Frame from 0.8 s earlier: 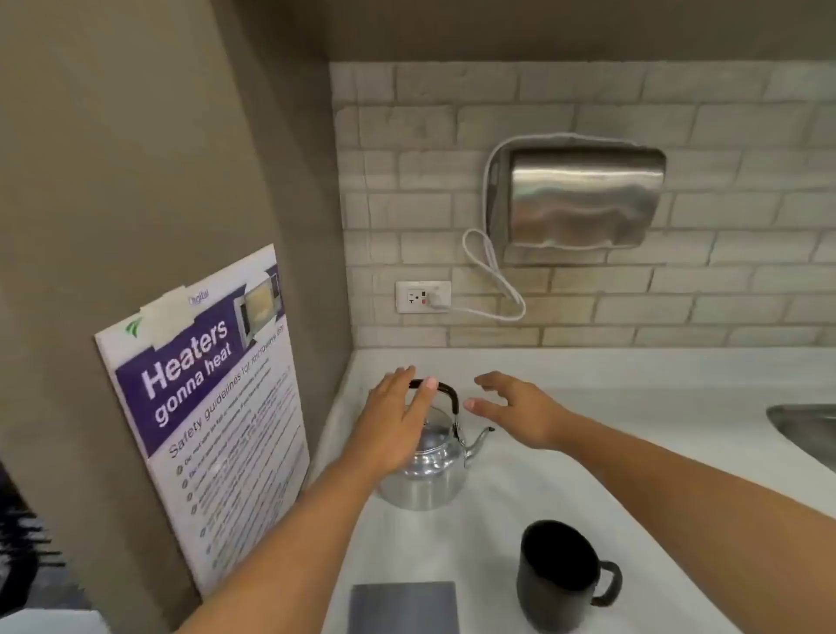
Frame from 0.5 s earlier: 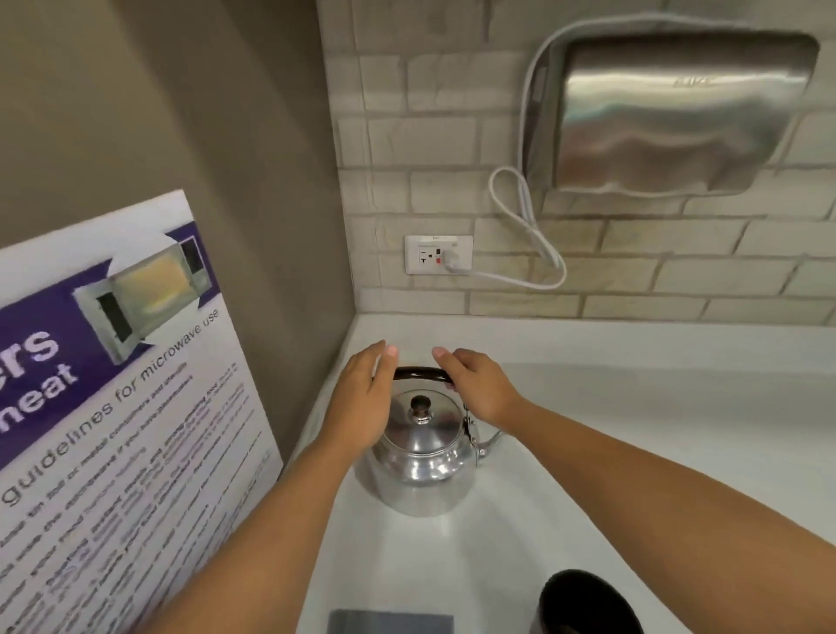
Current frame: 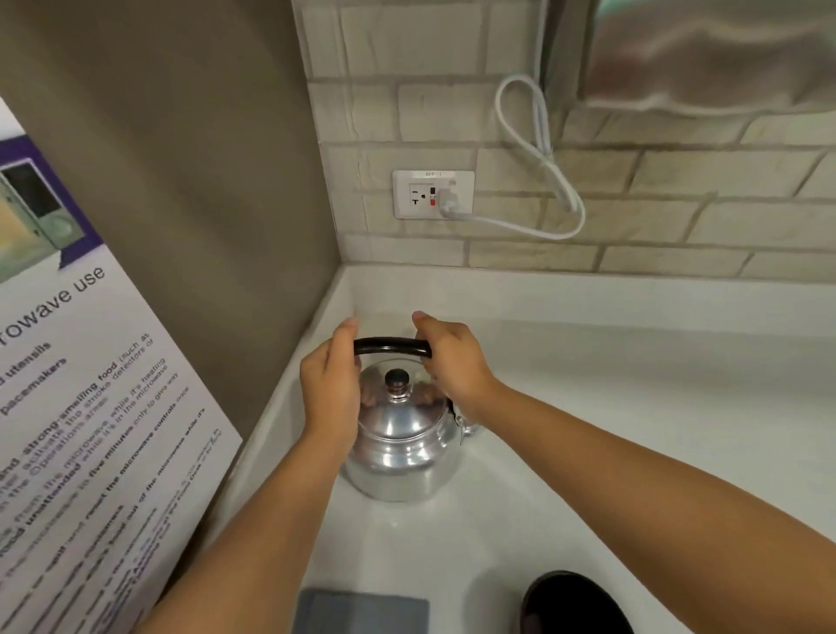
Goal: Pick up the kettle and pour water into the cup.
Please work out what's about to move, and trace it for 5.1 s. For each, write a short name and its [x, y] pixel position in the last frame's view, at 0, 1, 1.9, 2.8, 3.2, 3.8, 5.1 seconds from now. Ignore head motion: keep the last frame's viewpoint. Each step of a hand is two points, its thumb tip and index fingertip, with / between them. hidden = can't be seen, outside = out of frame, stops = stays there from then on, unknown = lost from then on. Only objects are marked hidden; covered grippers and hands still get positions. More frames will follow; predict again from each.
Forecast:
silver kettle with black handle: [402, 438] outside outside outside outside outside [390, 503]
left hand: [356, 319]/[351, 366] [261, 470]/[215, 544] [433, 446]/[370, 526] [501, 417]/[434, 496] [513, 416]/[449, 490] [497, 425]/[421, 495] [347, 315]/[315, 360]
right hand: [416, 310]/[433, 352] [627, 585]/outside [624, 571]/outside [625, 574]/outside [627, 575]/outside [625, 573]/outside [537, 363]/[547, 403]

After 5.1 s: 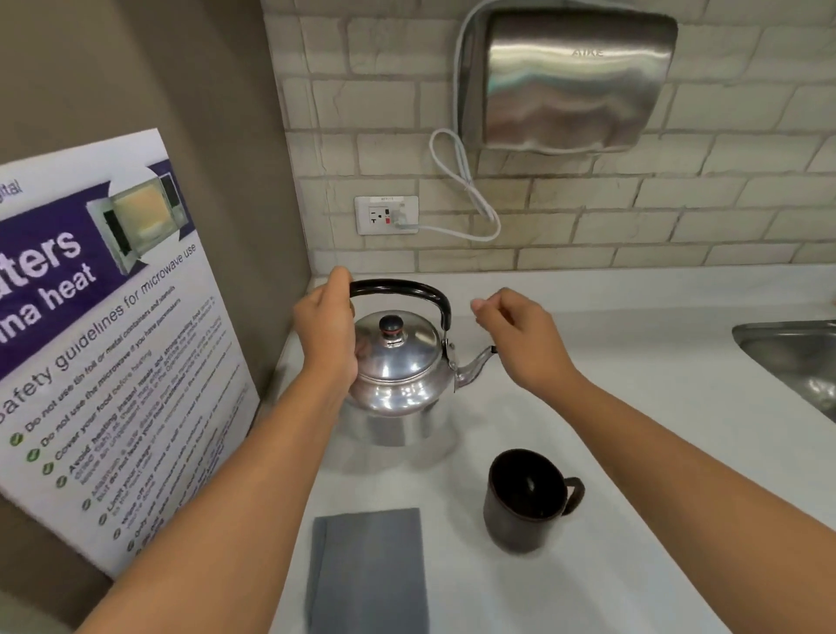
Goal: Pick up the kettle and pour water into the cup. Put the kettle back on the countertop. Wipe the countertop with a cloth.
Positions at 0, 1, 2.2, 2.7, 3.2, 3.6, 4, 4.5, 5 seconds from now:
gray square cloth: [368, 575] [368, 575] [368, 575] [370, 567] [416, 482] [376, 483] [569, 614] [637, 546] [512, 411]
left hand: [351, 280]/[333, 308] [360, 293]/[357, 332] [371, 286]/[347, 310] [410, 549]/[391, 517] [461, 504]/[443, 459] [428, 495]/[402, 457] outside/[629, 585] [508, 586]/[512, 571] [473, 559]/[466, 530]
right hand: [477, 299]/[486, 329] [402, 307]/[419, 323] [414, 298]/[424, 308] [534, 421]/[524, 413] [589, 566]/[598, 512] [592, 569]/[597, 510] [661, 554]/[639, 522] [653, 588]/[621, 529] [512, 428]/[499, 397]

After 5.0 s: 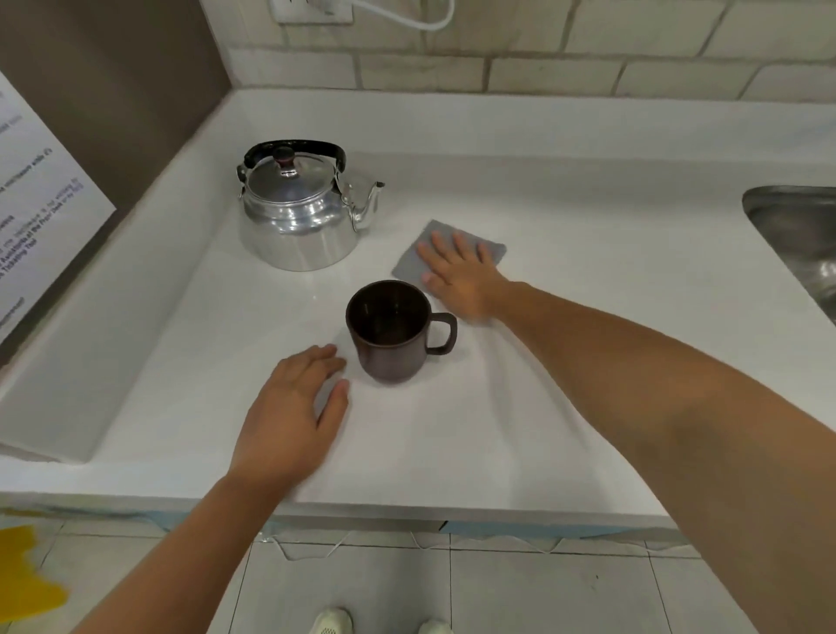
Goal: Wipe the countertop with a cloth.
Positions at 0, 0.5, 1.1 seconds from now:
gray square cloth: [448, 263] [450, 269] [525, 402]
right hand: [427, 273]/[424, 241] [427, 285]/[419, 252] [480, 431]/[513, 378]

